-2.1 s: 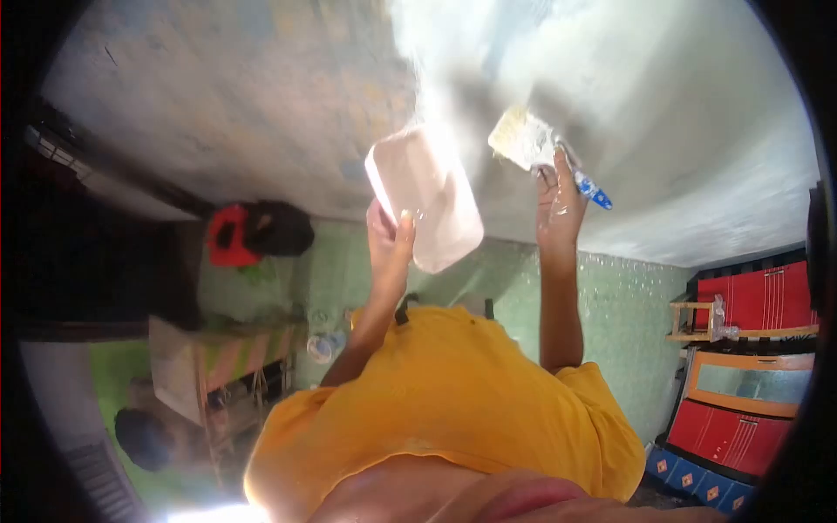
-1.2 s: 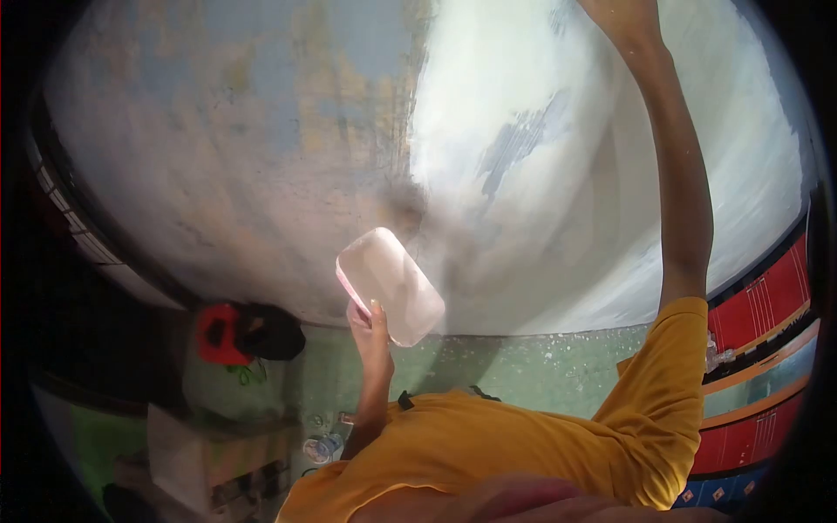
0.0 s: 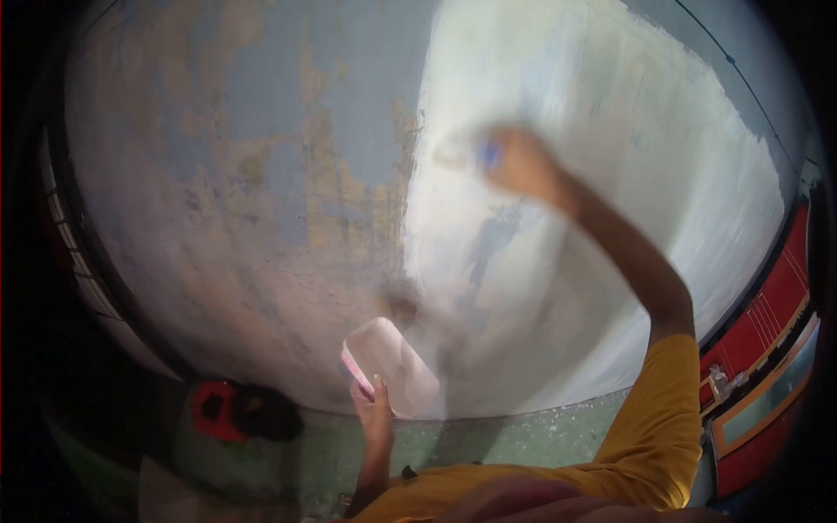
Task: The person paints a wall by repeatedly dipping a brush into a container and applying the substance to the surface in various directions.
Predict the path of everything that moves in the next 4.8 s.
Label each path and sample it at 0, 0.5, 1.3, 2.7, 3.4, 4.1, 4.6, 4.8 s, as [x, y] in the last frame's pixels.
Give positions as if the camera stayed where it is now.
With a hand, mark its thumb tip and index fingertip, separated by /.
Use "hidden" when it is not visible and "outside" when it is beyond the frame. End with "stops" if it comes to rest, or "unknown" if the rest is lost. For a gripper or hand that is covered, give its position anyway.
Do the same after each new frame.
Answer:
blue-handled paintbrush: [468, 153] [456, 147] [470, 191] [512, 140] [517, 135] [494, 146] [467, 181] [439, 298]
right hand: [477, 158]/[485, 157] [477, 156]/[466, 158] [488, 186]/[484, 185] [525, 142]/[523, 127] [524, 140]/[528, 125] [507, 151]/[501, 139] [478, 189]/[464, 169] [446, 300]/[431, 284]

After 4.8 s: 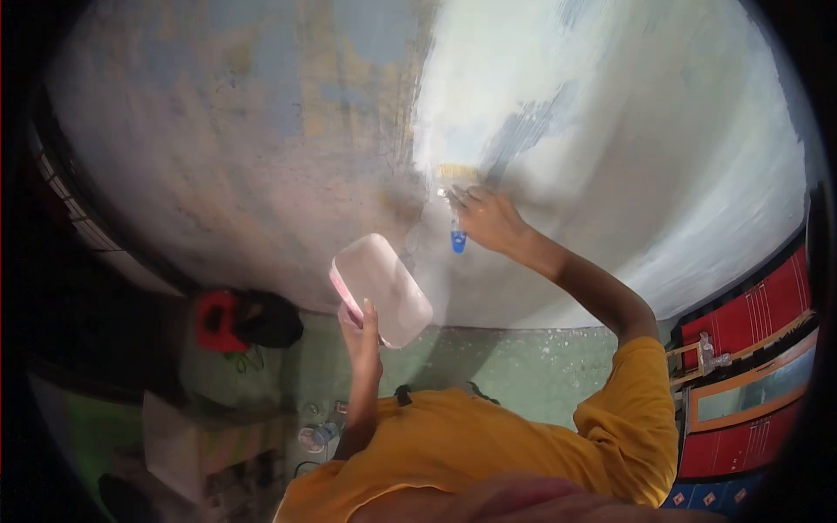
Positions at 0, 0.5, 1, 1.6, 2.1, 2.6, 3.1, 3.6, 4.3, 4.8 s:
pink plastic paint container: [382, 290] [382, 293] [388, 285] [508, 331] [531, 359] [509, 366] [437, 337] [394, 318] [446, 308] [466, 318]
blue-handled paintbrush: [456, 204] [469, 111] [481, 253] [558, 358] [578, 384] [574, 373] [611, 230] [575, 72] [609, 38] [630, 43]
left hand: [365, 304]/[356, 297] [366, 306]/[356, 299] [378, 297]/[360, 288] [509, 353]/[479, 325] [539, 386]/[503, 357] [505, 382]/[482, 361] [423, 363]/[404, 338] [378, 342]/[363, 320] [433, 334]/[417, 315] [454, 342]/[437, 324]
right hand: [465, 207]/[449, 187] [478, 124]/[467, 101] [474, 251]/[478, 240] [551, 356]/[555, 345] [579, 377]/[579, 372] [587, 373]/[583, 365] [602, 223]/[616, 202] [586, 89]/[579, 64] [623, 57]/[618, 41] unknown

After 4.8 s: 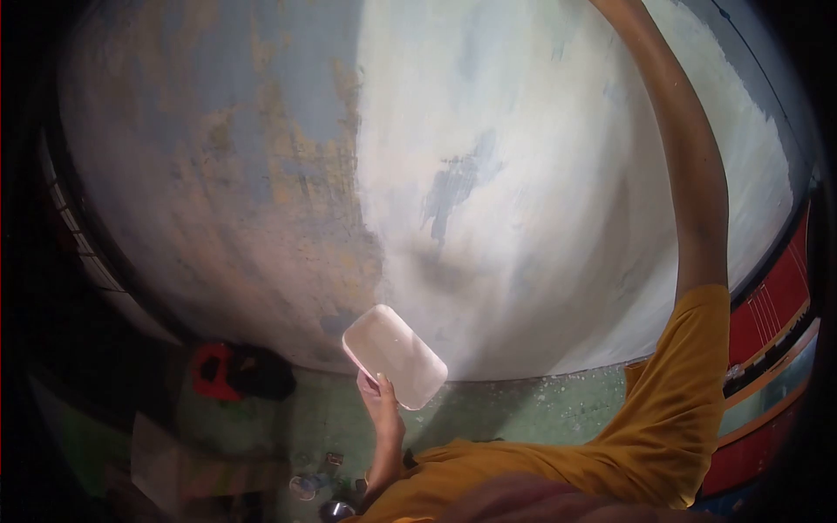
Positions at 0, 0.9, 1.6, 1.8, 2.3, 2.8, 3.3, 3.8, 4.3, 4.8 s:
pink plastic paint container: [395, 357] [392, 365] [382, 373] [368, 376] [357, 388] [345, 394] [346, 400] [348, 391] [392, 367] [515, 369]
blue-handled paintbrush: [501, 82] [536, 77] [490, 138] [446, 278] [431, 298] [416, 317] [428, 282] [426, 334] [445, 395] [546, 403]
left hand: [380, 376]/[373, 363] [378, 385]/[366, 370] [367, 391]/[357, 376] [354, 393]/[345, 380] [339, 404]/[334, 389] [329, 410]/[323, 393] [330, 417]/[324, 403] [334, 405]/[326, 393] [383, 381]/[372, 366] [514, 393]/[492, 360]
right hand: outside [551, 102]/[543, 85] [505, 152]/[502, 143] [456, 280]/[444, 269] [483, 9]/outside [423, 325]/[413, 314] [436, 285]/[429, 264] [418, 340]/[424, 329] [438, 390]/[443, 382] [542, 395]/[547, 393]

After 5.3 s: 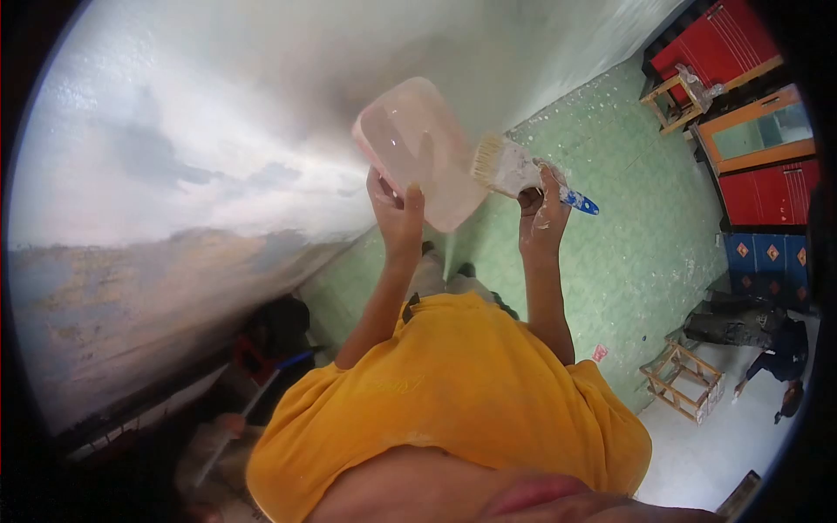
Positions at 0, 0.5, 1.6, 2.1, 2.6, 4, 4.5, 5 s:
pink plastic paint container: [420, 153] [386, 137] [418, 148] [427, 155] [407, 188] [383, 233] [410, 213] [413, 214]
blue-handled paintbrush: [530, 177] [524, 23] [502, 69] outside outside [474, 101] outside [476, 89]
left hand: [412, 182]/[385, 158] [369, 158]/[353, 143] [402, 167]/[382, 159] [417, 180]/[394, 170] [398, 216]/[378, 205] [373, 259]/[360, 247] [403, 244]/[384, 230] [413, 242]/[387, 231]
right hand: [548, 170]/[542, 162] [528, 12]/[530, 11] [501, 60]/[500, 68] outside outside [476, 82]/[492, 79] outside [472, 82]/[483, 80]

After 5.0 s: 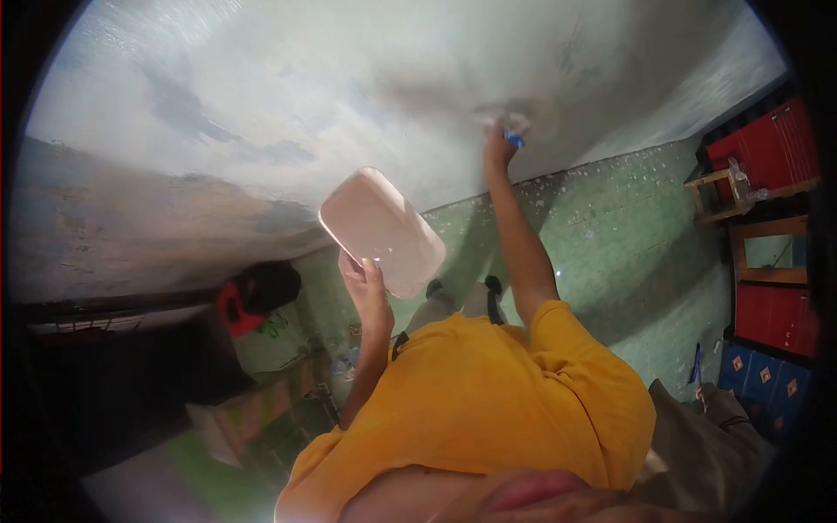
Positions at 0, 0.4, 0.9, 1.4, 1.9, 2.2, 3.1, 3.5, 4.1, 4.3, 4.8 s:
pink plastic paint container: [382, 233] [380, 228] [409, 241] [417, 249] [409, 261] [418, 251] [598, 185] [618, 190] [611, 166] [622, 151] [616, 167]
blue-handled paintbrush: [502, 126] [502, 99] [493, 139] [486, 158] [499, 100] outside [665, 181] [659, 177] [664, 142] [662, 140] [680, 128]
left hand: [369, 259]/[355, 240] [366, 249]/[357, 237] [398, 260]/[388, 252] [410, 268]/[399, 260] [398, 283]/[387, 269] [400, 280]/[384, 257] [595, 215]/[561, 181] [616, 209]/[580, 186] [603, 183]/[572, 162] [615, 163]/[582, 145] [619, 178]/[590, 158]
right hand: [499, 117]/[512, 118] [497, 96]/[516, 91] [491, 127]/[503, 132] [488, 152]/[496, 153] [499, 84]/[515, 87] outside [651, 189]/[658, 176] [653, 181]/[656, 171] [675, 134]/[669, 137] [677, 128]/[674, 134] [690, 115]/[685, 125]

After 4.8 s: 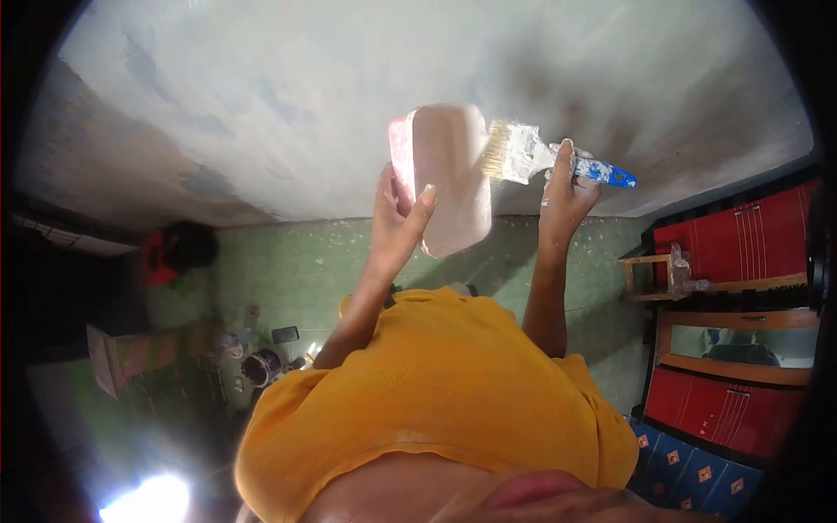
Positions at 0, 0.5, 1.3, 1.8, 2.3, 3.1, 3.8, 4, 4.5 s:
pink plastic paint container: [441, 179] [513, 171] [517, 154] [535, 161] [530, 164] [530, 165] [526, 169] stops
blue-handled paintbrush: [549, 158] [600, 117] [601, 9] hidden hidden hidden hidden outside hidden
left hand: [433, 187]/[418, 167] [492, 175]/[480, 164] [498, 163]/[484, 150] [517, 172]/[503, 162] [515, 175]/[493, 162] [517, 174]/[497, 163] [510, 178]/[492, 170] stops
right hand: [565, 146]/[558, 157] [612, 124]/[609, 125] [618, 17]/outside unknown

